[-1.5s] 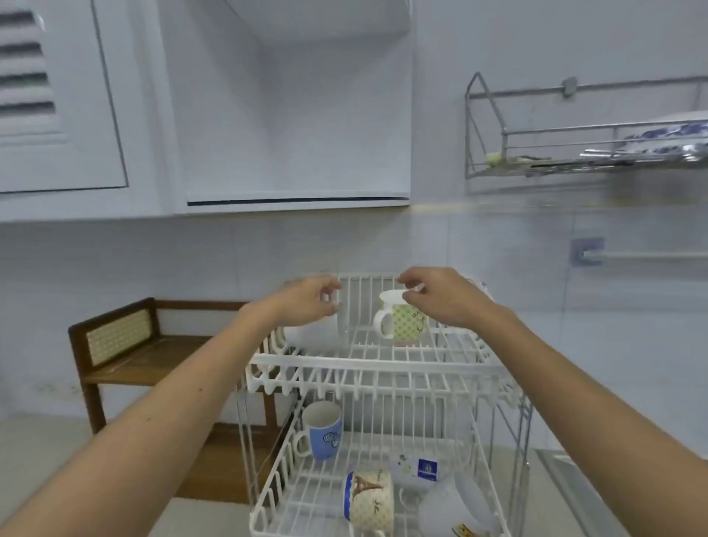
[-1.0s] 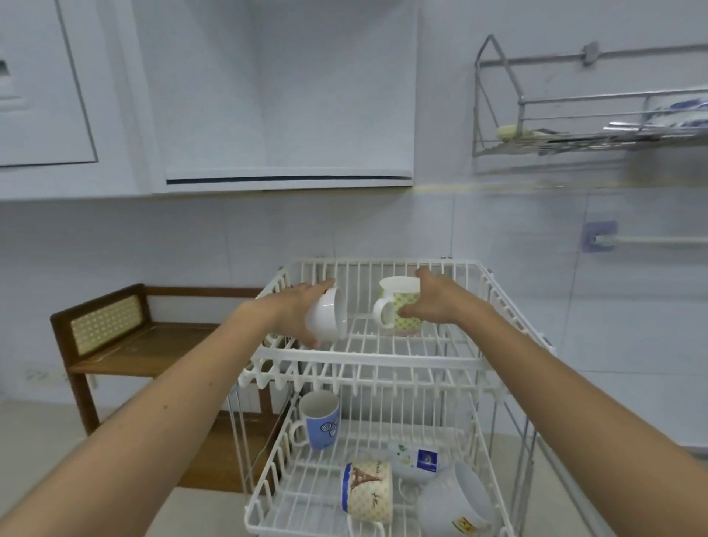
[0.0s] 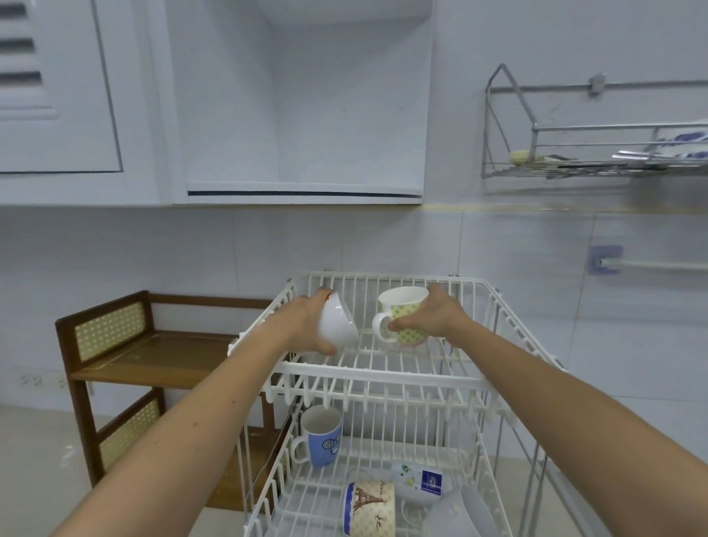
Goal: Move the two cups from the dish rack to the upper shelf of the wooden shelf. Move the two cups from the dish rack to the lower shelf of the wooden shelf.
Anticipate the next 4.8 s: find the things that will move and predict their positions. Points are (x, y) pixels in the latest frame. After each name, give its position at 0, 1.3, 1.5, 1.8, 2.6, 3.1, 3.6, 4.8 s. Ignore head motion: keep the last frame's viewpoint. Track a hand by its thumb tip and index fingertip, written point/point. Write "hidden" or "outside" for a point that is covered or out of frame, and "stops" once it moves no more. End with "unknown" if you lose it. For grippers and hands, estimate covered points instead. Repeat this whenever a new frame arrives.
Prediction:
white Jotun mug with handle: (336, 321) (55, 324) (74, 336) (103, 342) (134, 330) stops
green checked anchor mug: (403, 316) (126, 316) (147, 329) (179, 340) (193, 339) (198, 336) stops
left hand: (335, 351)/(332, 291) (86, 335)/(52, 295) (98, 344)/(73, 310) (127, 351)/(108, 324) (152, 338)/(132, 319) (154, 339)/(132, 317) (154, 340)/(131, 319) (172, 481)/(179, 464)
right hand: (386, 323)/(421, 294) (76, 333)/(139, 296) (103, 340)/(167, 307) (145, 350)/(193, 326) (161, 344)/(205, 325) (169, 343)/(211, 323) (171, 344)/(213, 325) (230, 505)/(235, 476)

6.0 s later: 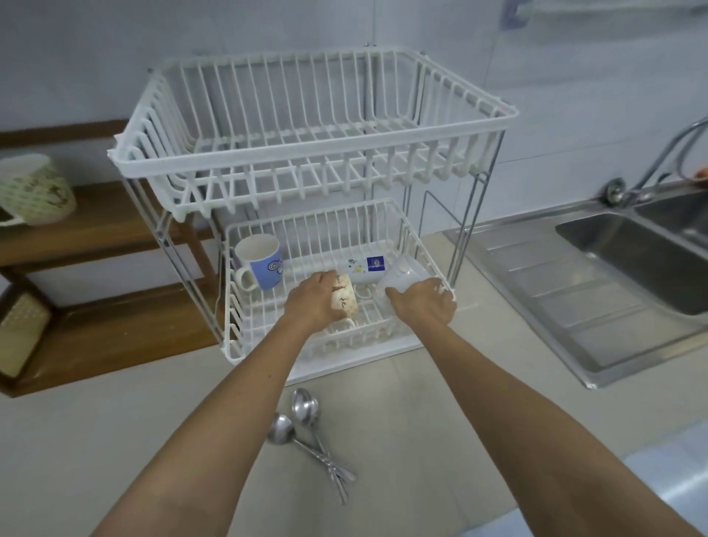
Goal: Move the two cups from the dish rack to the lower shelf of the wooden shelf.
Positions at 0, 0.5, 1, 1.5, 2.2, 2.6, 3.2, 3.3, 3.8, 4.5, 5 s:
cream Eiffel Tower mug: (341, 296) (343, 296) (343, 297) (317, 273) (52, 446) outside (46, 337) (49, 332) stops
white Jotun mug with broken handle: (400, 282) (402, 264) (402, 258) (405, 253) (218, 402) (63, 385) (115, 310) stops
left hand: (344, 314)/(333, 270) (345, 327)/(334, 270) (342, 322)/(331, 271) (344, 293)/(291, 250) (100, 460)/outside (2, 420)/outside (68, 345)/(14, 335) (74, 339)/(23, 330) (79, 331)/(27, 325) (66, 342)/(25, 336) (68, 400)/(61, 370)
right hand: (393, 284)/(444, 279) (379, 269)/(428, 273) (381, 266)/(422, 263) (378, 282)/(420, 243) (192, 457)/(229, 353) (32, 439)/(105, 340) (98, 337)/(143, 291) (100, 336)/(143, 292) (97, 333)/(140, 296) (109, 339)/(148, 296) (124, 390)/(123, 340)

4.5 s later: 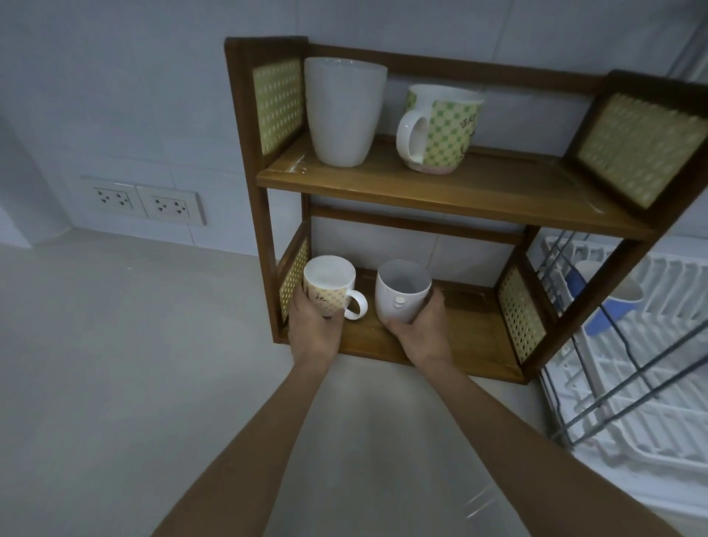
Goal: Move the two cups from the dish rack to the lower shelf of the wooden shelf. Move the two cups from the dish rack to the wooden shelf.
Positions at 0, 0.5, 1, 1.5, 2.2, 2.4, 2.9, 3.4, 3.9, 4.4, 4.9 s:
blue and white mug: (606, 300) (606, 300) (606, 300) (606, 300) (606, 300) (606, 300) (621, 295) (652, 317) (671, 330) outside outside
left hand: (346, 306)/(307, 282) (432, 411)/(432, 366) outside outside (644, 315)/(592, 262) (633, 309)/(583, 257) (632, 315)/(581, 258) (678, 332)/(612, 277) (707, 357)/(622, 301) outside outside
right hand: (383, 320)/(428, 286) (517, 438)/(523, 360) outside outside outside outside outside outside outside outside outside

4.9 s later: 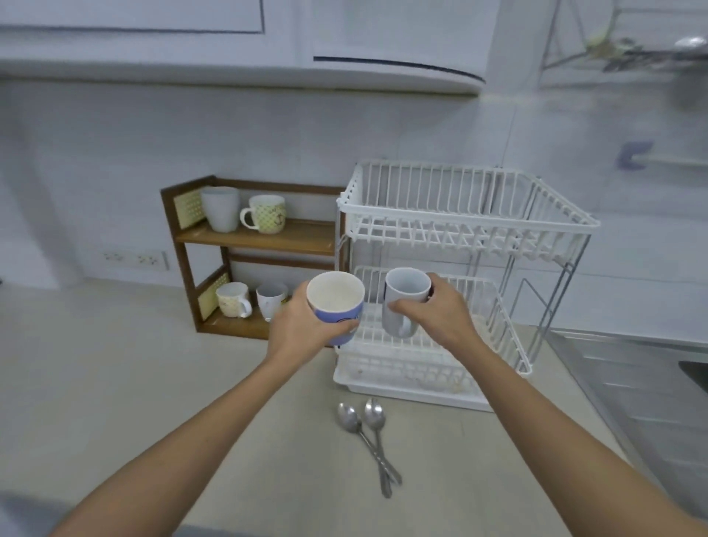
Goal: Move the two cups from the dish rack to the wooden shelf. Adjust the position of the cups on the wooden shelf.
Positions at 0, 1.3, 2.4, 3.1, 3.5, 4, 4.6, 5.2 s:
blue and white mug: (336, 304) (275, 289) (287, 295) (305, 306) (314, 305) stops
slim white mug with blue logo: (405, 300) (312, 216) (320, 223) stops
left hand: (351, 318)/(314, 280) (275, 291)/(255, 267) (291, 298)/(270, 282) (312, 308)/(290, 293) (322, 307)/(300, 296) (320, 313)/(303, 298) (247, 317)/(254, 309) (198, 219)/(196, 205)
right hand: (387, 301)/(403, 279) (290, 203)/(315, 205) (286, 340)/(299, 324) (280, 372)/(308, 355) (280, 371)/(308, 353) (280, 373)/(308, 354) (277, 338)/(292, 322) (248, 213)/(260, 203)

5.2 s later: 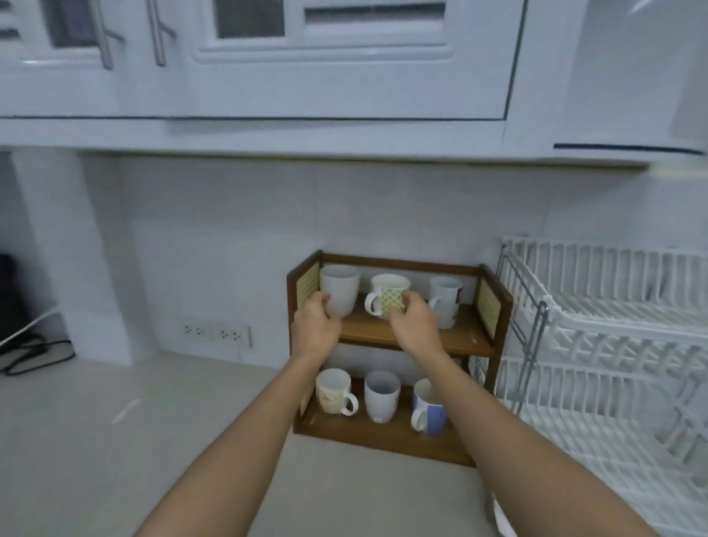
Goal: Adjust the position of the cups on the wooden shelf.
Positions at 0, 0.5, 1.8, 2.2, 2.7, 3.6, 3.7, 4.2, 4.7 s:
left hand: (335, 312)/(328, 294) (340, 294)/(320, 278) (347, 314)/(325, 291) (350, 312)/(322, 295) (351, 307)/(319, 298) (408, 340)/(394, 322) (410, 342)/(395, 324) (412, 346)/(394, 318) (414, 348)/(395, 315)
right hand: (393, 306)/(401, 292) (385, 299)/(404, 284) (376, 307)/(415, 276) (376, 306)/(414, 286) (376, 304)/(422, 286) (437, 312)/(458, 293) (433, 314)/(456, 291) (433, 316)/(457, 295) (435, 318)/(457, 302)

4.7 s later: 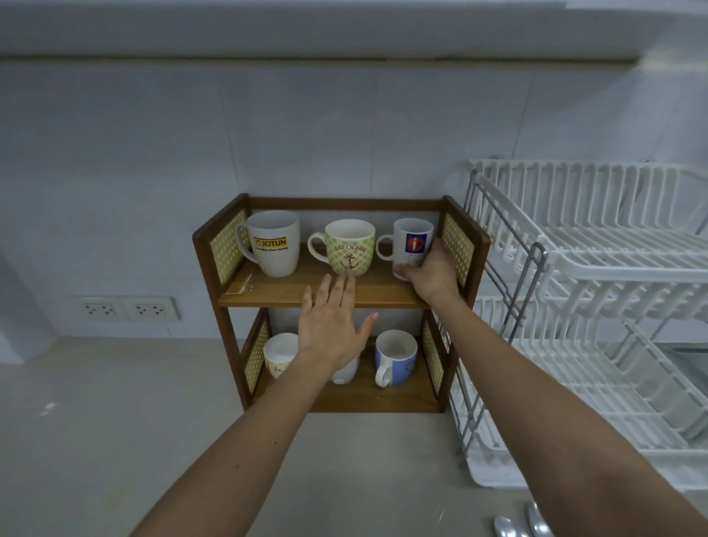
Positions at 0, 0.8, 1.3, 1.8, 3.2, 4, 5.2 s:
white Jotun mug with broken handle: (345, 372) (345, 372) (341, 355) (341, 350) (349, 348) stops
left hand: (375, 308)/(349, 270) (285, 399)/(284, 369) (293, 379)/(266, 359) (296, 372)/(262, 349) (300, 373)/(268, 344) (302, 371)/(268, 346) (314, 375)/(275, 344)
right hand: (396, 267)/(420, 245) (339, 399)/(347, 365) (331, 382)/(354, 357) (322, 370)/(360, 347) (327, 367)/(369, 348) (332, 369)/(369, 345) (336, 371)/(368, 347)

